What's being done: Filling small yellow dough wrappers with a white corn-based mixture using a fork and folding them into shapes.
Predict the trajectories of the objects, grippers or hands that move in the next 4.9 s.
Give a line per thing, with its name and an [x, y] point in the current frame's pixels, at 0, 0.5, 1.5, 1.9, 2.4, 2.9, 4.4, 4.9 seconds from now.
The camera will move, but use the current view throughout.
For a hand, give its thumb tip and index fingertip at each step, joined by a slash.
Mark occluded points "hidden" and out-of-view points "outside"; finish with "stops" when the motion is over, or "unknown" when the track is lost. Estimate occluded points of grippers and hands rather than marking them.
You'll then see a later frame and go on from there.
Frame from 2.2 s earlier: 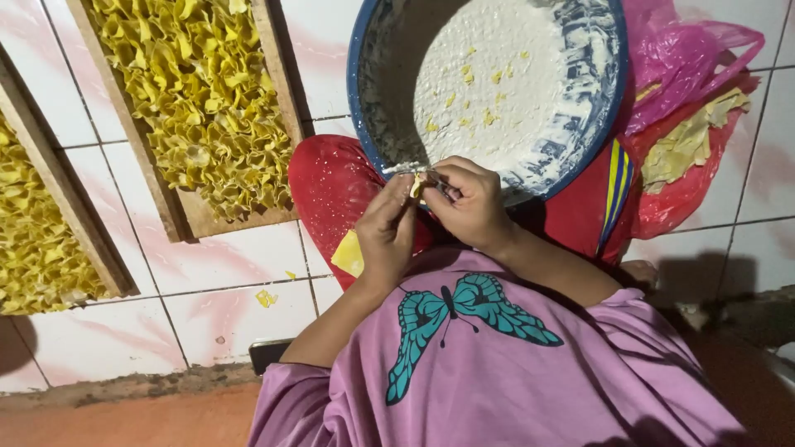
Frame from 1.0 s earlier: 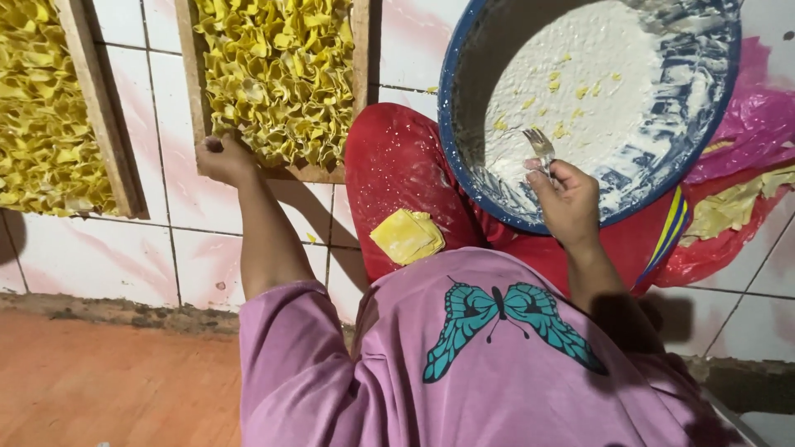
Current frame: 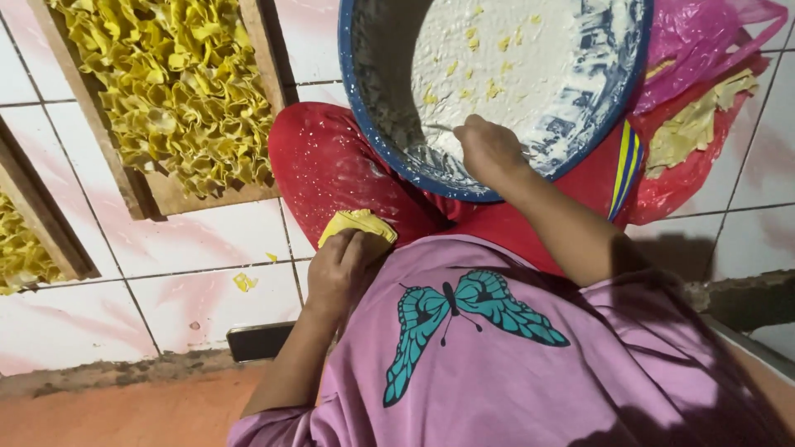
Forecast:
metal fork: [445, 128] [445, 142] [415, 158] [426, 147] [425, 156] [425, 168] [443, 166] [415, 172]
yellow dough wrapper: [354, 226] [346, 229] [380, 157] [354, 149] [352, 140] [403, 177] [422, 184] [419, 188]
left hand: [379, 247]/[368, 234] [362, 245]/[359, 236] [341, 156]/[358, 144] [312, 150]/[333, 135] [311, 141]/[336, 126] [380, 147]/[408, 177] [420, 185]/[412, 171] [419, 196]/[415, 178]
right hand: [469, 139]/[459, 139] [461, 144]/[453, 149] [436, 168]/[427, 158] [458, 157]/[448, 152] [453, 167]/[446, 165] [418, 164]/[420, 156] [432, 186]/[435, 181] [429, 179]/[420, 176]

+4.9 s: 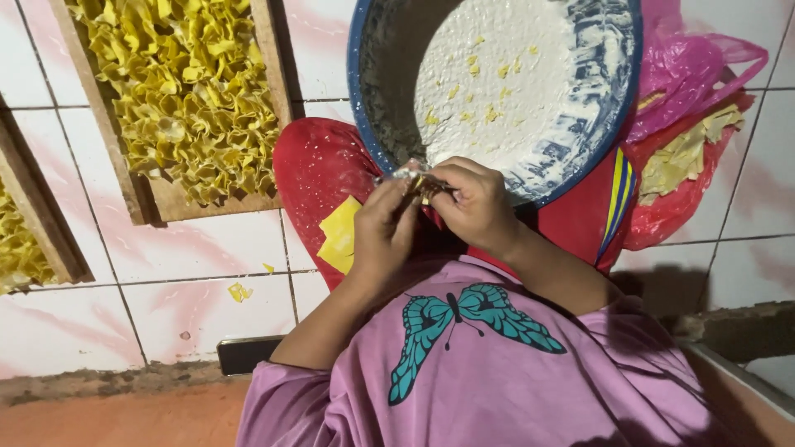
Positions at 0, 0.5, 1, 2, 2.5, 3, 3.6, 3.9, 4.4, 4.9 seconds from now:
metal fork: [420, 176] [464, 145] [458, 150] [474, 168] [433, 174] [395, 191] [405, 207] [408, 194] [415, 198] [410, 203]
yellow dough wrapper: [422, 192] [173, 197] hidden hidden hidden hidden hidden hidden hidden hidden
yellow dough wrapper: hidden [350, 228] [350, 228] [359, 223] [351, 205] [377, 188] [385, 191] [394, 212] [388, 201] [397, 195]
left hand: [422, 200]/[419, 182] [194, 194]/[179, 195] [164, 180]/[153, 179] [362, 237]/[363, 229] [337, 204]/[343, 203] [342, 188]/[363, 177] [347, 176]/[385, 165] [382, 197]/[407, 207] [384, 205]/[396, 184] [400, 200]/[402, 184]
right hand: [432, 183]/[424, 180] [457, 169]/[455, 169] [454, 171]/[456, 170] [490, 173]/[485, 177] [455, 190]/[446, 182] [419, 200]/[410, 192] [409, 198]/[407, 193] [408, 202]/[405, 182] [409, 200]/[414, 194] [414, 194]/[409, 194]

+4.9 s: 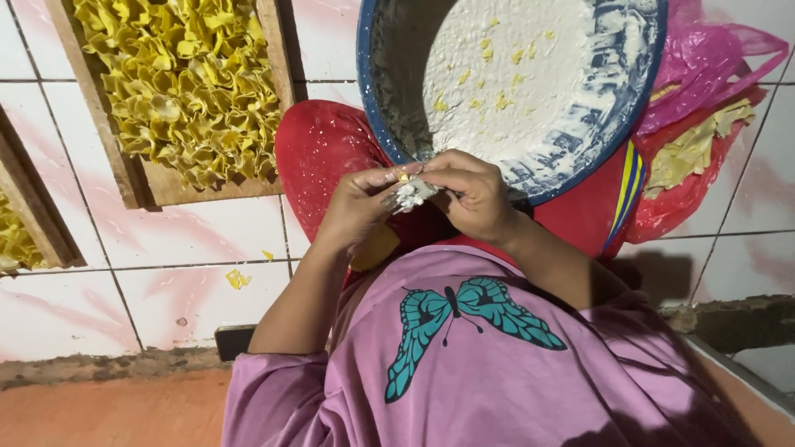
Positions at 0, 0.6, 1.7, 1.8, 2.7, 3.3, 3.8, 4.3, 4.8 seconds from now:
metal fork: [419, 190] [434, 170] [464, 146] [462, 144] [474, 145] [477, 163] [442, 154] [420, 147] [444, 178]
yellow dough wrapper: [404, 181] [419, 186] [176, 187] [164, 179] hidden hidden hidden hidden hidden
yellow dough wrapper: hidden hidden [367, 203] [367, 203] [371, 204] [336, 184] [386, 146] [377, 140] [419, 165]
left hand: [407, 186]/[409, 170] [418, 193]/[411, 178] [178, 185]/[168, 188] [164, 177]/[152, 182] [368, 222]/[373, 214] [300, 186]/[312, 175] [372, 143]/[381, 141] [340, 135]/[360, 131] [387, 149]/[420, 147]
right hand: [423, 180]/[418, 181] [429, 192]/[435, 196] [450, 165]/[455, 173] [450, 166]/[456, 176] [500, 150]/[490, 151] [497, 165]/[487, 171] [469, 168]/[458, 158] [465, 163]/[450, 147] [447, 170]/[448, 163]

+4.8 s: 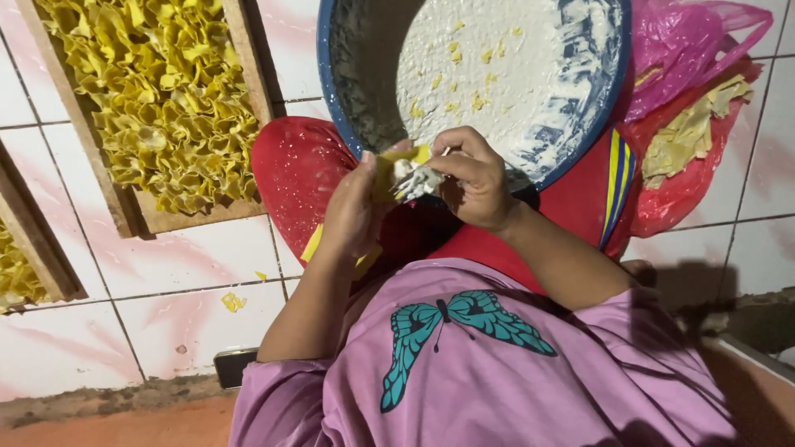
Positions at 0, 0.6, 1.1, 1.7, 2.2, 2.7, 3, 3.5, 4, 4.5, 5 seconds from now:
metal fork: [421, 180] [425, 177] [427, 193] [448, 149] [424, 172] [471, 129] [470, 118] [469, 119] [466, 144] [469, 151] [447, 146]
yellow dough wrapper: [397, 170] [400, 191] [410, 182] [424, 184] [424, 190] [306, 194] [156, 208] hidden hidden hidden hidden
yellow dough wrapper: hidden hidden hidden hidden hidden hidden [344, 246] [344, 246] [344, 246] [342, 241] [349, 208]
left hand: [363, 157]/[398, 153] [382, 154]/[416, 157] [411, 184]/[410, 167] [416, 189]/[413, 173] [423, 192]/[422, 174] [314, 196]/[299, 194] [157, 209]/[148, 216] [137, 192]/[127, 183] [331, 268]/[351, 264] [346, 262]/[344, 256] [315, 212]/[325, 208]
right hand: [423, 172]/[423, 165] [424, 174]/[424, 170] [420, 184]/[422, 183] [437, 175]/[436, 176] [434, 176]/[433, 173] [454, 153]/[453, 147] [454, 141]/[452, 138] [461, 145]/[456, 134] [492, 151]/[483, 146] [494, 157]/[490, 159] [472, 158]/[468, 154]

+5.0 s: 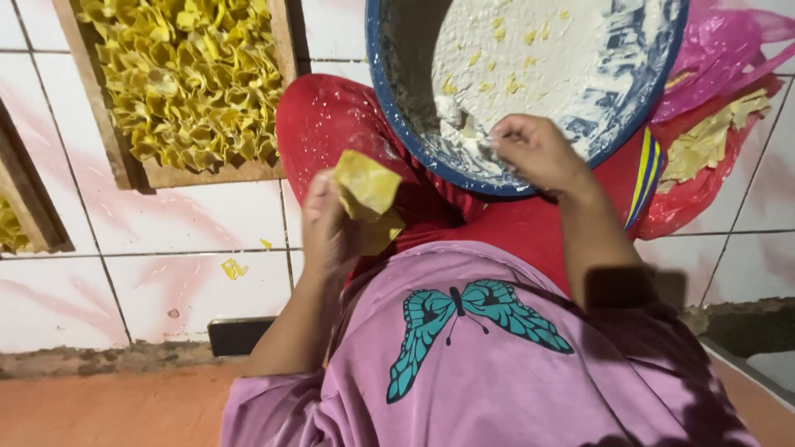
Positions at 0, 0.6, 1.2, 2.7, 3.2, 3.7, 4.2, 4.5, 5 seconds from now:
metal fork: [472, 129] [470, 124] [455, 131] [437, 199] [450, 201] [444, 205] [467, 171] [466, 132] [479, 134]
yellow dough wrapper: [365, 184] [434, 158] [433, 177] [412, 174] [415, 201] [418, 187] [414, 168] [422, 167] [431, 165]
left hand: [333, 183]/[343, 180] [403, 157]/[405, 151] [426, 174]/[430, 179] [377, 162]/[399, 158] [401, 160]/[440, 169] [414, 183]/[429, 179] [382, 156]/[396, 144] [397, 162]/[406, 146] [404, 161]/[406, 156]
right hand: [497, 145]/[493, 140] [445, 169]/[452, 165] [453, 157]/[445, 173] [435, 189]/[435, 179] [440, 197]/[434, 180] [437, 190]/[431, 180] [449, 174]/[451, 175] [435, 172]/[446, 161] [444, 168]/[448, 162]

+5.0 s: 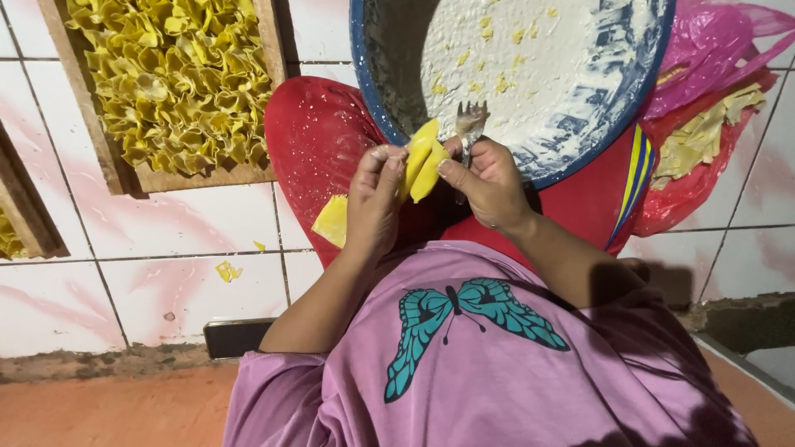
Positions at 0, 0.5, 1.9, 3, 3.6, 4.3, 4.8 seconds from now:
metal fork: [470, 129] [471, 139] [417, 183] [411, 179] [408, 201] [423, 197] [445, 150]
yellow dough wrapper: [422, 161] [429, 176] [363, 182] [388, 159] [392, 187] [398, 199] [416, 187]
left hand: [395, 158]/[397, 152] [414, 165]/[416, 158] [348, 169]/[373, 159] [376, 190]/[379, 156] [379, 180]/[392, 171] [398, 187]/[405, 176] [398, 186]/[399, 174]
right hand: [434, 164]/[439, 158] [442, 180]/[443, 173] [399, 205]/[405, 190] [413, 173]/[414, 169] [410, 188]/[409, 186] [417, 184]/[416, 176] [433, 171]/[432, 178]

